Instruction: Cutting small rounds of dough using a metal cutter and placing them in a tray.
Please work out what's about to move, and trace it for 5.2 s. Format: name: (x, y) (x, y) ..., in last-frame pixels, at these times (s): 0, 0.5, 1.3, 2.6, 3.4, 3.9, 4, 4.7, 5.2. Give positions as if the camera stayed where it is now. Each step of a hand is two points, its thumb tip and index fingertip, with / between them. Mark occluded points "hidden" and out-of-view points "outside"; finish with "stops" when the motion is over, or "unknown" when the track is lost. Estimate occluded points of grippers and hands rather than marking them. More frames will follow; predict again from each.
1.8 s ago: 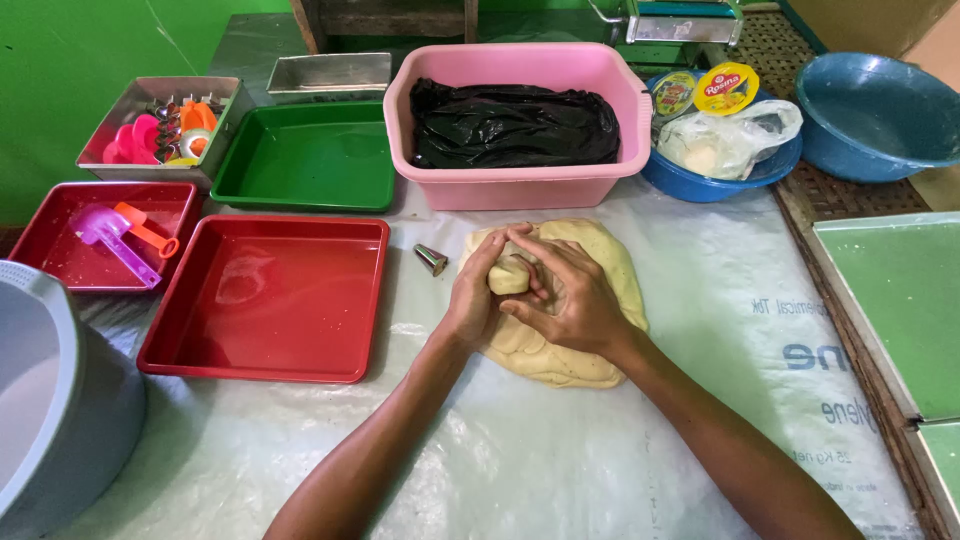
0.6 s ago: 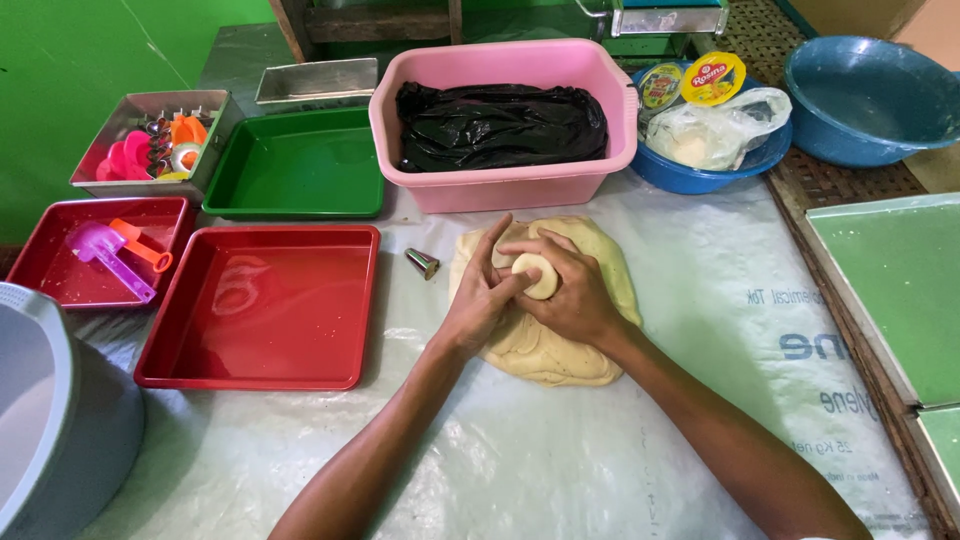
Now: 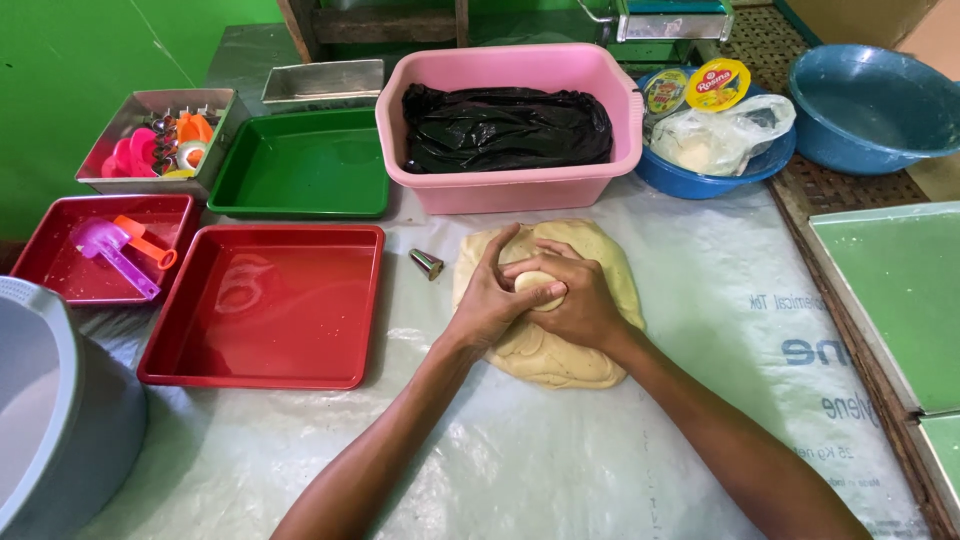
small round of pale dough: (538, 289) (541, 290) (538, 278) (527, 273) (518, 273) (524, 281) (529, 276) (534, 278) (531, 286)
left hand: (555, 294)/(513, 228) (546, 278)/(517, 228) (525, 264)/(504, 238) (534, 284)/(519, 231) (529, 260)/(519, 229) (537, 272)/(518, 231) (538, 272)/(517, 231) (538, 275)/(519, 231) (540, 281)/(522, 235)
right hand: (512, 299)/(508, 274) (515, 306)/(502, 255) (518, 305)/(515, 261) (515, 297)/(509, 250) (508, 303)/(511, 255) (509, 305)/(509, 265) (511, 291)/(519, 256) (511, 299)/(517, 258) (511, 313)/(506, 268)

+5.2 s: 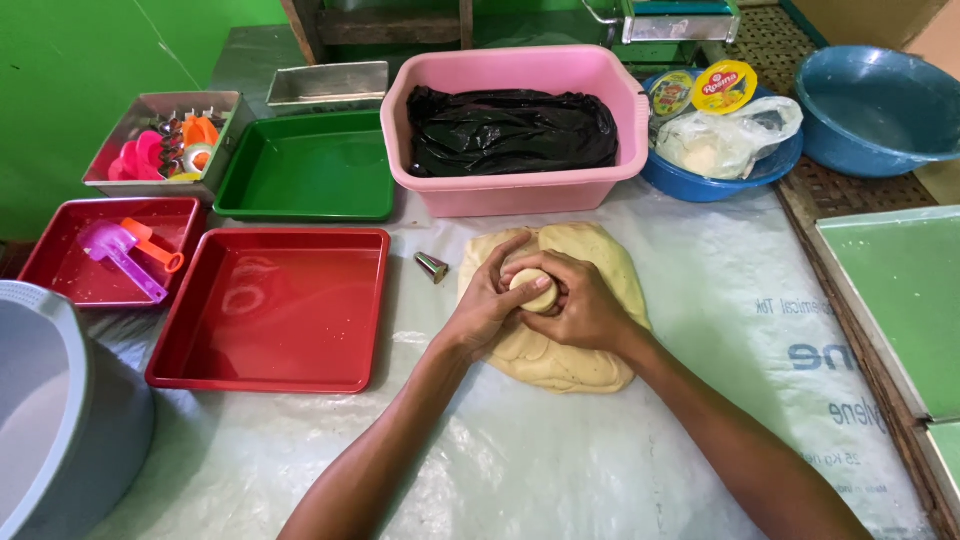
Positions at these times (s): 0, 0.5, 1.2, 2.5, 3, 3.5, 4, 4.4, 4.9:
small round of pale dough: (533, 289) (531, 289) (538, 282) (530, 275) (518, 277) (527, 284) (516, 277) (503, 272) (504, 281)
left hand: (542, 284)/(523, 238) (537, 276)/(525, 236) (528, 264)/(527, 239) (531, 266)/(531, 235) (557, 286)/(540, 236) (531, 262)/(528, 231) (560, 302)/(541, 238) (543, 271)/(527, 230) (550, 290)/(538, 275)
right hand: (513, 318)/(508, 272) (512, 316)/(507, 276) (515, 300)/(520, 265) (512, 306)/(521, 247) (518, 302)/(513, 249) (513, 306)/(518, 269) (519, 301)/(516, 243) (515, 295)/(513, 244) (517, 288)/(499, 274)

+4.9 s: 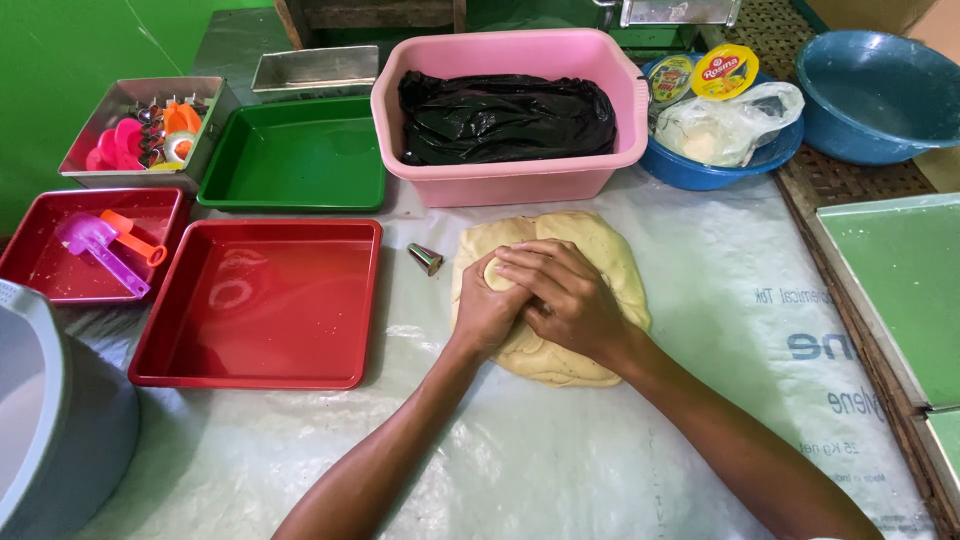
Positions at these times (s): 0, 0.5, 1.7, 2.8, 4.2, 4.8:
small round of pale dough: (501, 274) (503, 279) (505, 276) (510, 280) (532, 294) (545, 285)
left hand: (549, 283)/(536, 269) (550, 290)/(538, 274) (549, 285)/(537, 279) (513, 252)/(526, 241) (532, 270)/(519, 235) (559, 311)/(535, 227)
right hand: (515, 282)/(496, 268) (513, 284)/(488, 269) (504, 303)/(489, 258) (499, 308)/(503, 239) (503, 306)/(505, 271) (517, 294)/(530, 272)

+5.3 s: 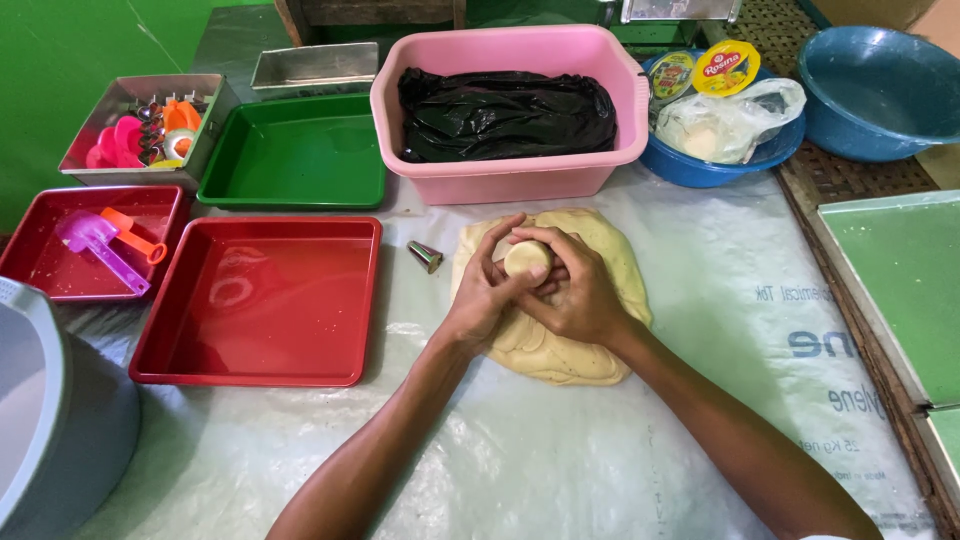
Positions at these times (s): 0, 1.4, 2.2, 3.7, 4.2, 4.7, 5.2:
small round of pale dough: (526, 262) (525, 269) (529, 259) (542, 284) stops
left hand: (541, 272)/(520, 214) (523, 258)/(512, 223) (528, 264)/(514, 226) (534, 259)/(521, 225) (548, 273)/(526, 225) (553, 287)/(524, 218) (555, 289)/(526, 220)
right hand: (513, 292)/(513, 239) (507, 292)/(507, 240) (519, 275)/(516, 235) (510, 296)/(519, 272) (513, 296)/(519, 276) (520, 294)/(516, 267) (519, 295)/(519, 274)

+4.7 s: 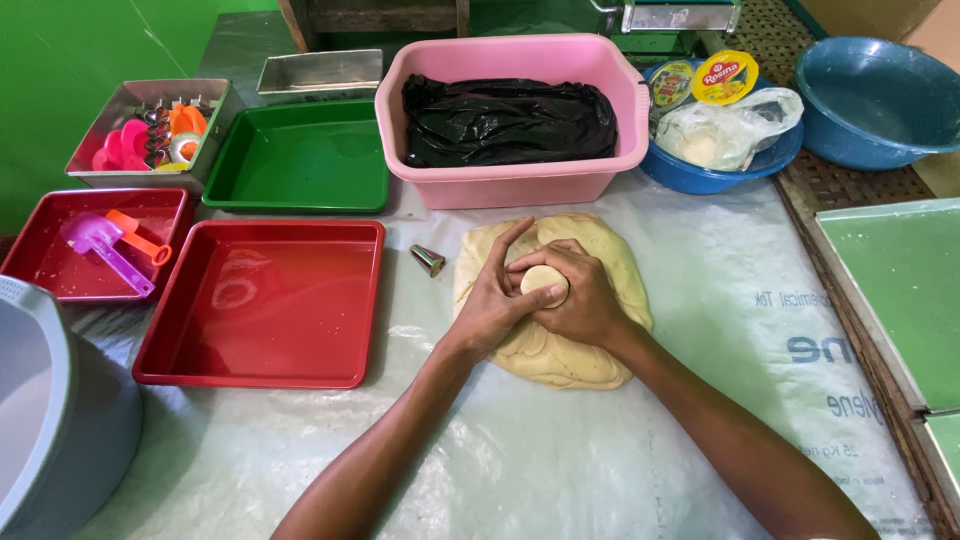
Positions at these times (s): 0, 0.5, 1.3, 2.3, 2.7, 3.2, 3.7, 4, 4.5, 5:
small round of pale dough: (545, 287) (543, 293) (544, 268) (368, 172) (384, 169) (224, 244) stops
left hand: (554, 291)/(526, 223) (555, 292)/(527, 225) (562, 244)/(550, 214) (747, 282)/(747, 256) (759, 296)/(757, 267) (721, 319)/(732, 302) (605, 288)/(614, 277) (579, 295)/(586, 283) (562, 294)/(566, 283) (552, 256)/(545, 243)
right hand: (521, 297)/(517, 271) (520, 299)/(521, 278) (566, 271)/(575, 235) (405, 199)/(401, 165) (411, 196)/(410, 165) (448, 227)/(434, 200) (612, 232)/(610, 210) (578, 244)/(581, 225) (546, 256)/(560, 232) (546, 243)/(562, 229)

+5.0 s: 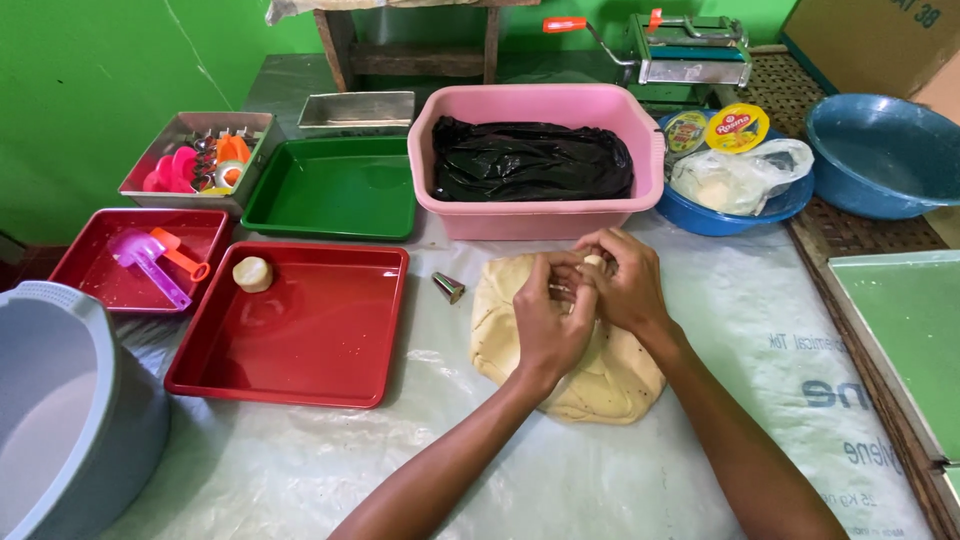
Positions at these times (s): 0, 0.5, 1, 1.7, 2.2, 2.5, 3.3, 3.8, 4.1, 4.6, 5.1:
small lump of pale dough: (593, 264) (577, 264) (601, 249) (619, 260) (621, 265) (613, 277) (617, 279) (635, 263) (532, 282) (535, 285) (526, 282)
left hand: (561, 285)/(555, 272) (574, 273)/(550, 258) (582, 293)/(564, 254) (602, 302)/(572, 240) (605, 305)/(574, 239) (615, 308)/(577, 231) (605, 308)/(578, 225) (577, 314)/(562, 226) (504, 241)/(552, 216) (566, 264)/(562, 230) (557, 268)/(556, 247)
right hand: (555, 271)/(570, 258) (561, 266)/(575, 261) (579, 228)/(594, 252) (594, 284)/(606, 264) (610, 282)/(604, 266) (603, 291)/(592, 275) (600, 295)/(594, 275) (617, 273)/(609, 252) (553, 288)/(532, 243) (567, 297)/(565, 246) (585, 301)/(577, 284)

